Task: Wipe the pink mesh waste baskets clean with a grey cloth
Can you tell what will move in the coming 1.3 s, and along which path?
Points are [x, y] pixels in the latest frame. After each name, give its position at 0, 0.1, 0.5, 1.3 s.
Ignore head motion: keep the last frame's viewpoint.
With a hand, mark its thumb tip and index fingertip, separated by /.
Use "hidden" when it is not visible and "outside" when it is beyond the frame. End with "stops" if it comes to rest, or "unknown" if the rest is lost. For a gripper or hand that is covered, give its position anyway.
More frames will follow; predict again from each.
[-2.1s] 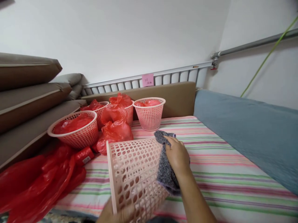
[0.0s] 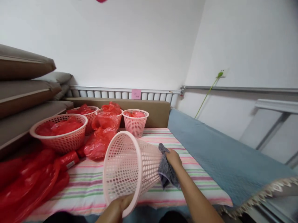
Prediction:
empty pink mesh waste basket: hidden [124, 172] [115, 170] [125, 182]
grey cloth: [166, 167] [170, 176] [164, 186] [105, 184]
right hand: [166, 151]/[164, 151] [171, 157]/[168, 156] [169, 160]/[168, 149] [153, 180]/[144, 167]

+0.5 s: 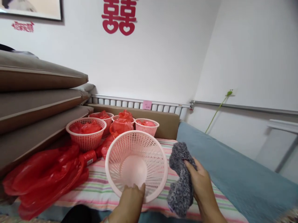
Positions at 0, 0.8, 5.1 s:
empty pink mesh waste basket: [136, 166] [144, 179] [150, 166]
grey cloth: [181, 178] [134, 172] [143, 179]
left hand: [135, 195]/[144, 184] [128, 172]/[131, 156] [130, 189]/[131, 171]
right hand: [185, 159]/[183, 153] [169, 180]/[160, 168] [146, 166]/[145, 165]

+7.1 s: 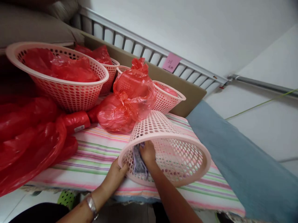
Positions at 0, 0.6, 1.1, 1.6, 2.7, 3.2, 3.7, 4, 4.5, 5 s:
grey cloth: [139, 159] [141, 156] [141, 155] [143, 172] [141, 161] [140, 162] [140, 161] [142, 149] [138, 181] [143, 151]
left hand: [129, 161]/[132, 162] [132, 167]/[134, 164] [123, 159]/[129, 155] unknown
right hand: [142, 145]/[142, 141] [142, 137]/[140, 134] [142, 138]/[141, 135] [145, 150]/[144, 144] [143, 142]/[141, 139] [142, 150]/[141, 145] [142, 143]/[142, 138] [144, 129]/[142, 127] [143, 165]/[142, 157] [143, 132]/[141, 130]

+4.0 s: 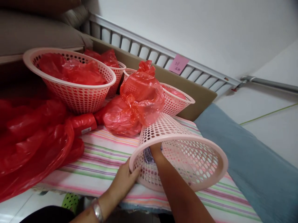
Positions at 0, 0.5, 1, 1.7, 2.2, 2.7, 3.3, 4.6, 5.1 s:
empty pink mesh waste basket: [176, 154] [174, 158] [174, 157] [172, 159] [172, 153] [174, 160] [174, 155] [172, 155] [173, 157]
grey cloth: [149, 154] [145, 189] [150, 156] [145, 192] [148, 154] [144, 195] [148, 155] [148, 153] [147, 182]
left hand: [139, 165]/[140, 158] [137, 168]/[141, 165] [141, 171]/[141, 163] [136, 164]/[137, 157] [136, 163]/[138, 159] [137, 168]/[140, 162] [141, 170]/[141, 162] [138, 165]/[139, 163] [137, 168]/[140, 171]
right hand: [151, 133]/[149, 130] [150, 172]/[149, 163] [149, 136]/[147, 133] [149, 176]/[147, 168] [144, 131]/[146, 129] [149, 181]/[147, 172] [146, 134]/[147, 132] [150, 135]/[149, 132] [150, 163]/[149, 158]

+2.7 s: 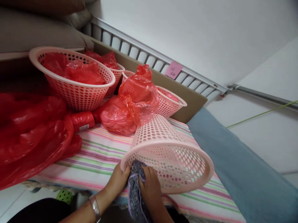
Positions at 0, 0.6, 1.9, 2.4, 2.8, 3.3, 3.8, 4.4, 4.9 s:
empty pink mesh waste basket: [165, 156] [165, 151] [163, 151] [165, 153] [164, 150] [164, 150] [165, 152] [166, 151] [161, 148]
grey cloth: [137, 188] [142, 153] [142, 151] [140, 177] [144, 182] [149, 190] [142, 169] [143, 154] [138, 148]
left hand: [131, 162]/[134, 158] [135, 164]/[136, 158] [132, 159]/[134, 159] [132, 162]/[134, 167] [134, 161]/[133, 159] [134, 160]/[135, 159] [134, 162]/[134, 156] [134, 162]/[134, 157] [129, 155]/[131, 151]
right hand: [142, 176]/[141, 167] [141, 133]/[142, 131] [145, 134]/[144, 131] [144, 160]/[143, 155] unknown

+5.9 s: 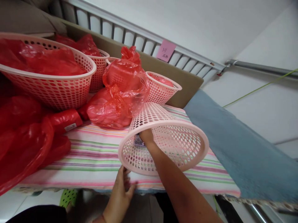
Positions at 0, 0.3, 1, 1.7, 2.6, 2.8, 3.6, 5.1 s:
empty pink mesh waste basket: [162, 141] [162, 140] [161, 138] [160, 141] [160, 145] [161, 147] [157, 147] [158, 142]
grey cloth: [139, 139] [140, 139] [141, 139] [140, 140] [143, 152] [142, 157] [138, 178] [139, 140]
left hand: [134, 180]/[126, 163] [133, 204]/[146, 190] [146, 192]/[145, 196] [121, 149]/[115, 135] unknown

